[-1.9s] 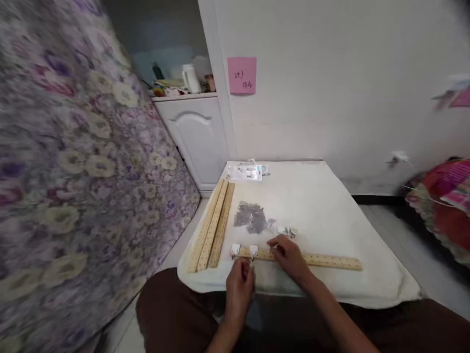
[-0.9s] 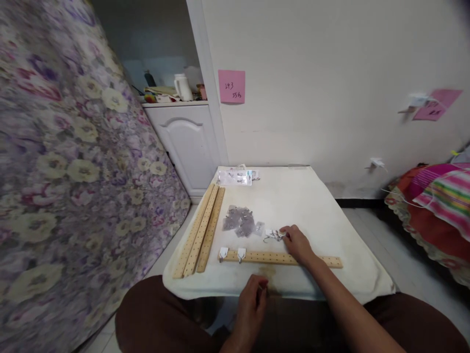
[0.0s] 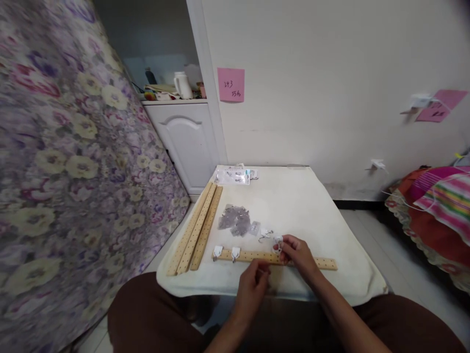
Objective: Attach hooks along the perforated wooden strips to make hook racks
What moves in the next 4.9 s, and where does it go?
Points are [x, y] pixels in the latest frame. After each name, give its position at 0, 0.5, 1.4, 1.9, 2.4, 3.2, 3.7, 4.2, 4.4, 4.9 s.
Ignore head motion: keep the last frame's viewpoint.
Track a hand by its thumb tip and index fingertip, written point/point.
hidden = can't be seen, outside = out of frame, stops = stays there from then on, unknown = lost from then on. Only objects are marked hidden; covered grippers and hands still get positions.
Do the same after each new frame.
white hook with metal prong: [278, 243] [267, 269] [260, 261] [258, 261] [267, 276] [254, 256] stops
left hand: [267, 273]/[270, 268] [263, 266]/[264, 271] [263, 267]/[260, 263] [259, 261]/[258, 264] [267, 272]/[266, 279] [258, 268]/[258, 268] [258, 269]/[256, 267] [255, 262]/[258, 267] [255, 263]/[257, 267] [254, 280]/[259, 267]
right hand: [280, 243]/[277, 246] [265, 269]/[265, 270] [269, 267]/[262, 260] [269, 269]/[262, 262] [266, 272]/[266, 271] [259, 250]/[256, 252] stops

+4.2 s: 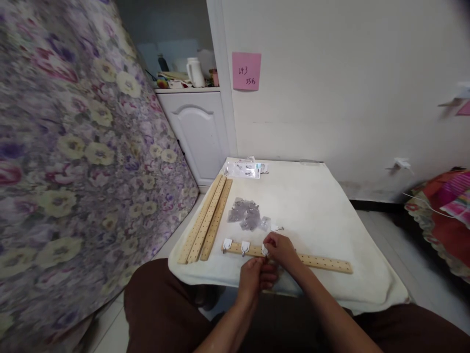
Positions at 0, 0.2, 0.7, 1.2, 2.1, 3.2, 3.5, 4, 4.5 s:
left hand: [265, 257]/[267, 261] [265, 258]/[266, 261] [263, 275]/[269, 262] [262, 269]/[265, 252] stops

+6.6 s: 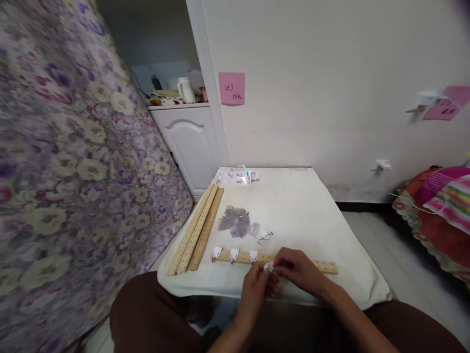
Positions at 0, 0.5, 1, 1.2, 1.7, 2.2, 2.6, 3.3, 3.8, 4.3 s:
white hook with metal prong: [269, 267] [271, 271] [273, 271] [273, 268] [273, 259] stops
right hand: [279, 269]/[278, 270] [276, 274]/[271, 269] [277, 266]/[273, 266] [277, 262]/[272, 263] [276, 254]/[271, 255] [275, 253]/[271, 255] [275, 252]/[271, 254] [276, 255]/[272, 253] [278, 256]/[272, 252] [277, 260]/[272, 252]

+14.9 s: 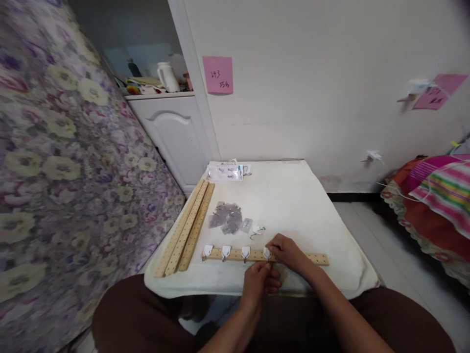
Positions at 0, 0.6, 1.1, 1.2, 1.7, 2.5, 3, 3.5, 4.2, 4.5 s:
white hook with metal prong: [256, 229] [256, 229] [256, 229] [256, 229] [256, 229] [256, 229] [256, 229] [256, 230] [277, 252] [285, 255]
left hand: [273, 261]/[272, 267] [271, 260]/[273, 266] [273, 261]/[273, 267] [273, 261]/[274, 267] [273, 261]/[274, 268] [274, 263]/[273, 269] [271, 268]/[269, 271] [268, 271]/[268, 272] [278, 257]/[280, 259] [285, 257]/[283, 261]
right hand: [271, 247]/[269, 254] [270, 252]/[268, 251] [271, 253]/[269, 252] [271, 253]/[268, 252] [270, 254]/[269, 251] [271, 245]/[269, 252] [272, 244]/[268, 242] [264, 234]/[264, 235] [283, 256]/[285, 262] [289, 258]/[290, 263]

